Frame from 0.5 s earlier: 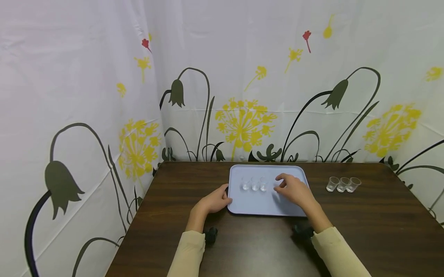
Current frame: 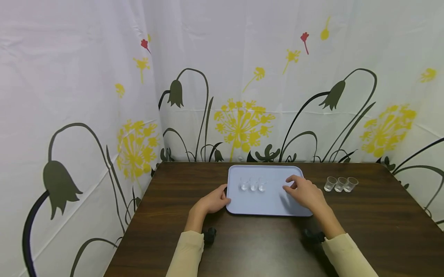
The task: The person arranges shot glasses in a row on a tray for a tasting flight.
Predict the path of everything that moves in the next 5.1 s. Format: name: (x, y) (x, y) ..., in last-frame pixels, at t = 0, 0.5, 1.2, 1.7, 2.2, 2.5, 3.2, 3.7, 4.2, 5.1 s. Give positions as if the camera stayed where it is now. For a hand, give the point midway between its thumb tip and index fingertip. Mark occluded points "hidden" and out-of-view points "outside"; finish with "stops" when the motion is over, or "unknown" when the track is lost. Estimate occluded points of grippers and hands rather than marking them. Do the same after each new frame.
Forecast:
clear shot glass: (330, 184) (330, 184) (330, 184) (331, 183) (331, 184) (330, 183) (328, 183) (324, 184) (324, 182) (311, 179)
right hand: (275, 185) (293, 182) (316, 171) (320, 177) (321, 179) (320, 180) (316, 181) (314, 182) (315, 181) (300, 178)

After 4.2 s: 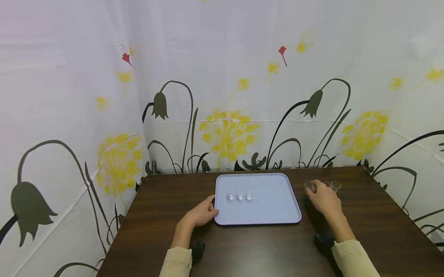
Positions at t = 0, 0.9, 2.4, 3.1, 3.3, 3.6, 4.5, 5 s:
clear shot glass: (309, 187) (296, 184) (266, 189) (259, 193) stops
right hand: (301, 186) (286, 183) (254, 190) (249, 194) (249, 194) (249, 193) (267, 190) (286, 184)

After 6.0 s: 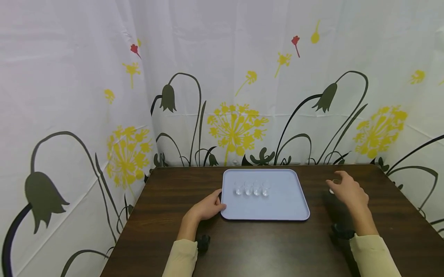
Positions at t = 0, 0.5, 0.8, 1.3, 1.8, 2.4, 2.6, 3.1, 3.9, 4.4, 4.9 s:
clear shot glass: (334, 186) (335, 187) (335, 187) (327, 186) (325, 184) (314, 181) (311, 180) (304, 181) (286, 184) (280, 187) (276, 189)
right hand: (322, 176) (324, 180) (324, 182) (317, 184) (314, 183) (301, 180) (298, 180) (292, 180) (273, 185) (268, 188) (265, 189)

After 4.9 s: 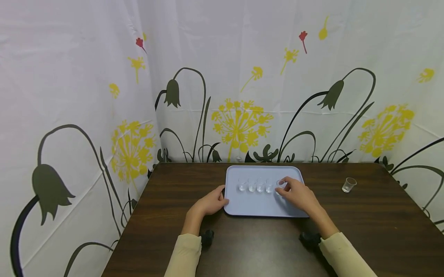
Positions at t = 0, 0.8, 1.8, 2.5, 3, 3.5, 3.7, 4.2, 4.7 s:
right hand: (268, 186) (268, 185) (289, 177) (321, 167) (342, 175) (339, 182) stops

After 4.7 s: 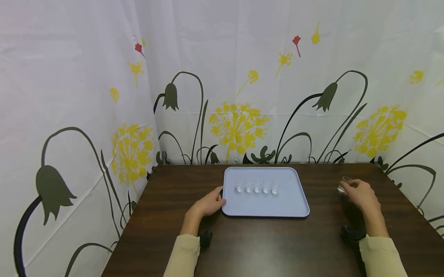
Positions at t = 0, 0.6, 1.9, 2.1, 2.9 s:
clear shot glass: (344, 185) (333, 186) (302, 182) (298, 183) hidden
right hand: (335, 181) (323, 182) (290, 182) (286, 183) unknown

